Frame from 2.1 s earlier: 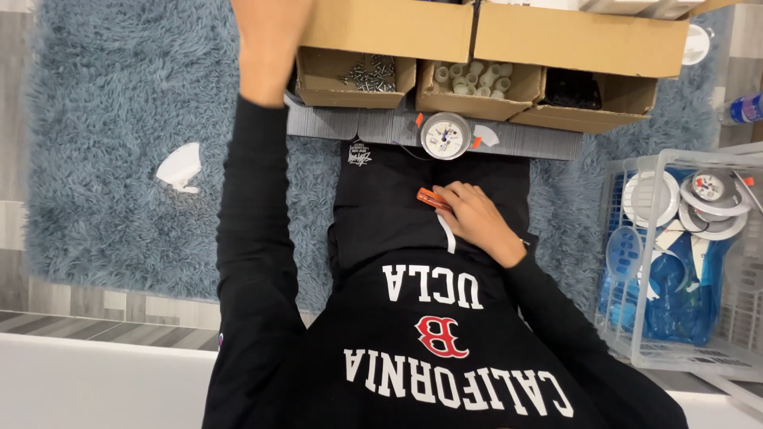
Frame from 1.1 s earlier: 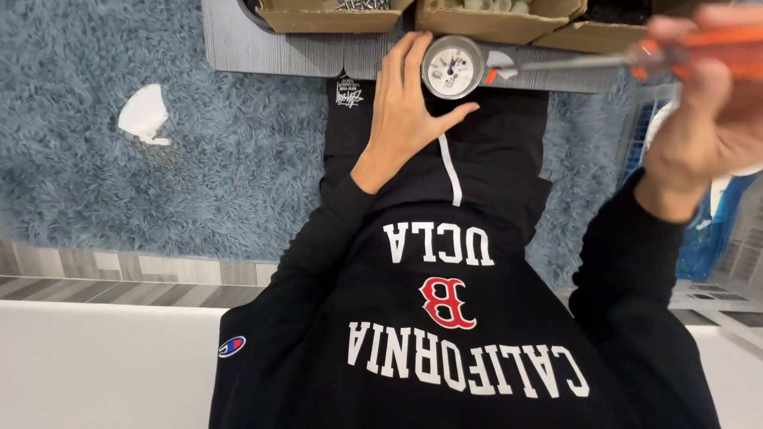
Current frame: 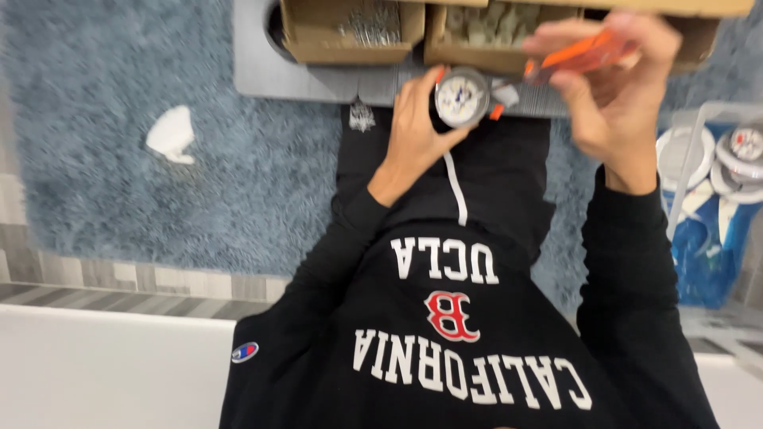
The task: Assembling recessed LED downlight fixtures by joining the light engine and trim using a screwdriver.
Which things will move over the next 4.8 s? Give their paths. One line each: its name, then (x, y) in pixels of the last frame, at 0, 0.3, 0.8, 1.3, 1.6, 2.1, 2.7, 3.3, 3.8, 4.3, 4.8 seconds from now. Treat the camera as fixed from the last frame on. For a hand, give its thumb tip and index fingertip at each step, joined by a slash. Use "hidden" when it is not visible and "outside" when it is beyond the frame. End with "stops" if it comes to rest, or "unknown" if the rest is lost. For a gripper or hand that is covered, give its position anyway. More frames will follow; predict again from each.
orange-handled screwdriver: (554, 63) (530, 68) (546, 56) (548, 58) (547, 65) (542, 61) (539, 62) (529, 45) (556, 29) (526, 58) (509, 77)
right hand: (558, 65)/(609, 25) (524, 76)/(564, 30) (536, 62)/(594, 10) (534, 60)/(621, 9) (537, 66)/(615, 22) (544, 53)/(638, 21) (530, 61)/(606, 28) (530, 49)/(576, 1) (525, 19)/outside (504, 63)/(569, 22) (493, 75)/(539, 31)

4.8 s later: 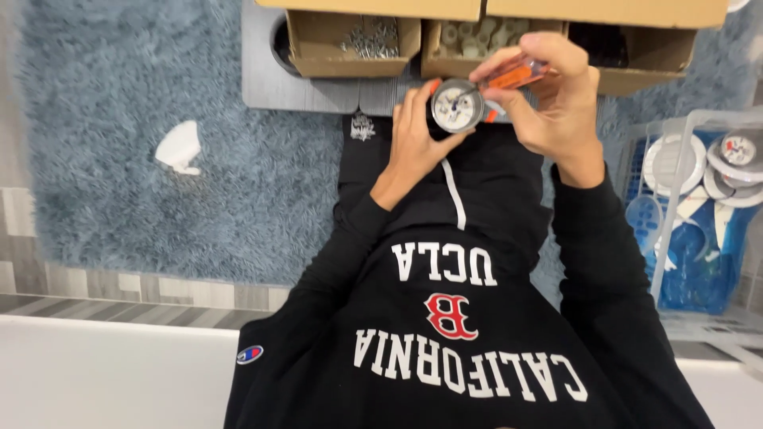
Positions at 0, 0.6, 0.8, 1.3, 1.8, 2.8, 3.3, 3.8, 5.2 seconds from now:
orange-handled screwdriver: (501, 81) (507, 67) (498, 84) (575, 84) (442, 211) hidden hidden hidden hidden
metal light engine with exposed LED board: (457, 106) (455, 99) (454, 100) (454, 104) (451, 113) (469, 152) (481, 137) (479, 144) (474, 121)
left hand: (472, 130)/(437, 81) (471, 123)/(433, 78) (470, 124)/(433, 77) (471, 123)/(433, 82) (466, 138)/(433, 81) (463, 172)/(448, 128) (471, 154)/(422, 150) (466, 165)/(435, 150) (465, 141)/(444, 108)
right hand: (486, 80)/(526, 36) (485, 76)/(523, 40) (469, 94)/(496, 51) (557, 87)/(635, 45) (435, 225)/(420, 198) (482, 158)/(512, 143) (495, 149)/(531, 167) (494, 149)/(525, 150) (495, 132)/(518, 138)

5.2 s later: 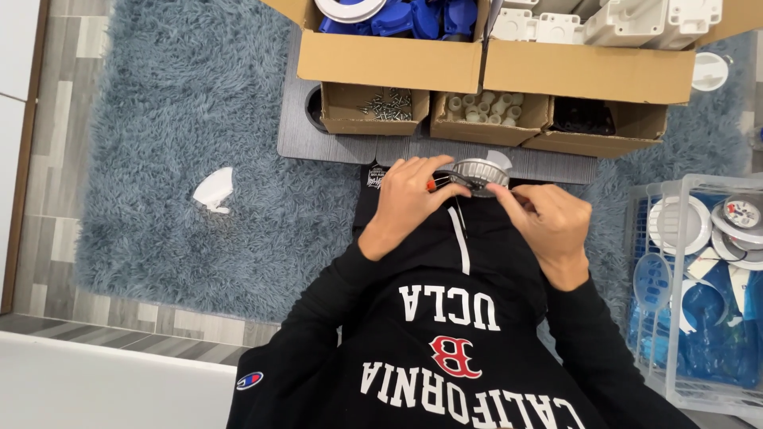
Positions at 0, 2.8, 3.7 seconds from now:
metal light engine with exposed LED board: (479, 176) (469, 18) (469, 18)
left hand: (471, 193)/(451, 164) (424, 65)/(425, 29) (457, 224)/(468, 203)

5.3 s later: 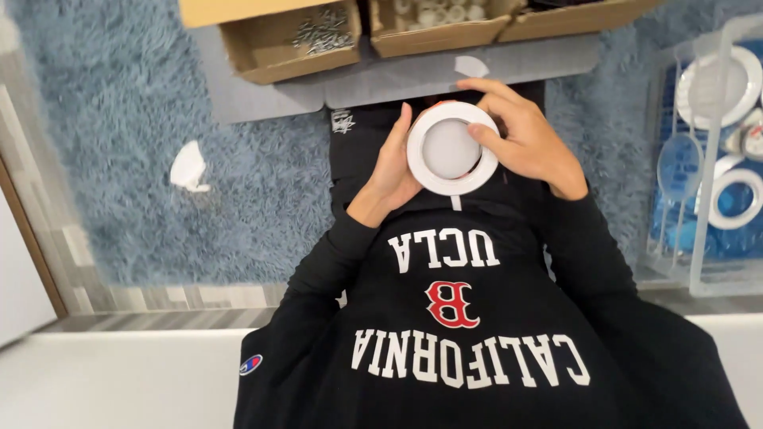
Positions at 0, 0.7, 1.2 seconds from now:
white trim ring: (453, 148) outside hidden
light engine with white diffuser and orange clips: (452, 148) (394, 146) (383, 147)
left hand: (407, 104)/(453, 102) (387, 130)/(396, 110) (380, 130)/(385, 115)
right hand: (469, 126)/(484, 134) outside outside

